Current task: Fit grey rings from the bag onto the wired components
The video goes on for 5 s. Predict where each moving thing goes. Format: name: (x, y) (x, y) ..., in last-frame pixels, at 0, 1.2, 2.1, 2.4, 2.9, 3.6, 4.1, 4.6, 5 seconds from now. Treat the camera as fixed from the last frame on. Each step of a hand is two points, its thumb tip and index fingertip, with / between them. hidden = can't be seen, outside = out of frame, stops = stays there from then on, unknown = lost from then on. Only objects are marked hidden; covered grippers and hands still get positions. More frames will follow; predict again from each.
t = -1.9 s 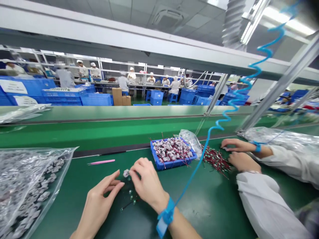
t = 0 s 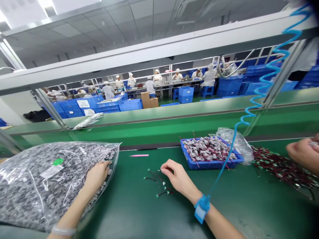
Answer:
left hand: (106, 167)/(110, 163) (155, 167)/(156, 162) (154, 169)/(156, 168) (156, 169)/(156, 169) (156, 173)/(156, 171) (157, 172)/(159, 170) (158, 171)/(158, 167) (155, 169)/(158, 169) (142, 164)/(145, 163)
right hand: (164, 168)/(162, 174) (163, 167)/(161, 172) (160, 172)/(157, 174) (160, 171)/(158, 174) (158, 169)/(159, 174) (159, 171)/(159, 176) (188, 143)/(188, 147) (194, 137)/(193, 140) (160, 176)/(163, 180)

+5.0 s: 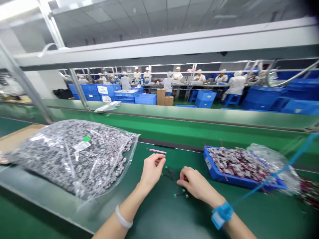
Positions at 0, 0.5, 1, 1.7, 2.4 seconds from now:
grey plastic ring: hidden hidden (155, 156) (173, 167) (174, 166)
left hand: (166, 160)/(169, 160) (125, 160)/(129, 158) (156, 155)/(154, 154) (178, 165)/(176, 166) (178, 167)/(176, 167)
right hand: (181, 177)/(183, 182) (176, 171)/(175, 173) (181, 167)/(180, 170) (180, 166)/(179, 170) (177, 167)/(177, 170)

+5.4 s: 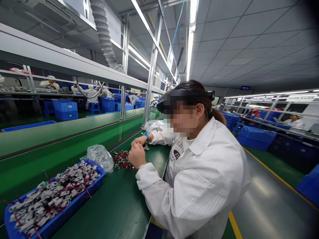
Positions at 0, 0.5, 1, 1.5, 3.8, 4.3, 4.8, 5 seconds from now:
right hand: (124, 142)/(118, 152) (8, 182)/(5, 192) unknown

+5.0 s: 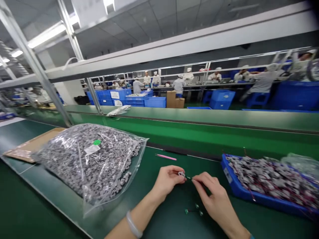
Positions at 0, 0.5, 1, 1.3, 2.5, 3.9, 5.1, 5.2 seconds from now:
grey plastic ring: (181, 174) (185, 178) (185, 180) (185, 181) (187, 182) hidden hidden hidden
left hand: (189, 178)/(185, 171) (189, 177)/(186, 174) (191, 178)/(187, 177) (191, 179)/(189, 180) (191, 184)/(192, 183) (186, 178)/(190, 178) (133, 167)/(137, 166) (143, 164)/(145, 162)
right hand: (194, 181)/(192, 183) (195, 184)/(188, 186) (196, 184)/(190, 187) (195, 185)/(190, 188) (191, 182)/(195, 191) (261, 176)/(256, 179) (192, 185)/(190, 188) (193, 184)/(192, 188)

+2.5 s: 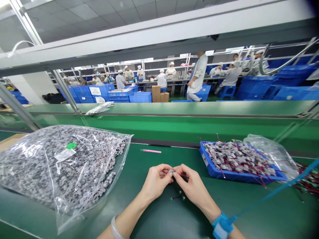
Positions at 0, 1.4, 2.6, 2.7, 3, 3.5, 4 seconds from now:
grey plastic ring: hidden hidden hidden (124, 160) (161, 161) (169, 171) (171, 170)
left hand: (174, 173)/(175, 172) (169, 168)/(173, 167) (116, 166)/(121, 165) (126, 162)/(130, 159) (165, 160)/(161, 158) (171, 168)/(171, 165) (175, 171)/(173, 167)
right hand: (173, 171)/(177, 179) (229, 156)/(225, 159) (175, 174)/(173, 177) (176, 173)/(175, 177) (177, 170)/(178, 176) (174, 170)/(175, 176) (174, 170)/(177, 177)

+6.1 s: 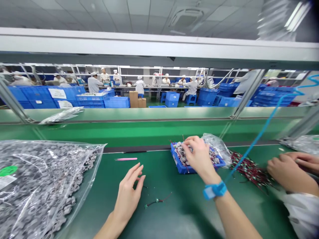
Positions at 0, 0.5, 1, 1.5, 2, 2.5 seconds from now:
grey plastic ring: hidden hidden hidden hidden (112, 180) (133, 177)
small green circuit board with wires: (145, 187) (145, 187) (145, 187) (131, 189) (131, 184) (136, 177)
left hand: (144, 177)/(146, 167) (137, 171)/(142, 166) (71, 170)/(75, 166) (70, 197)/(79, 192) (112, 180)/(113, 177) (133, 175)/(135, 171)
right hand: (183, 145)/(182, 149) (168, 164)/(169, 169) (136, 182)/(137, 189) (135, 185)/(135, 192) (139, 182)/(135, 186) (143, 177)/(139, 181)

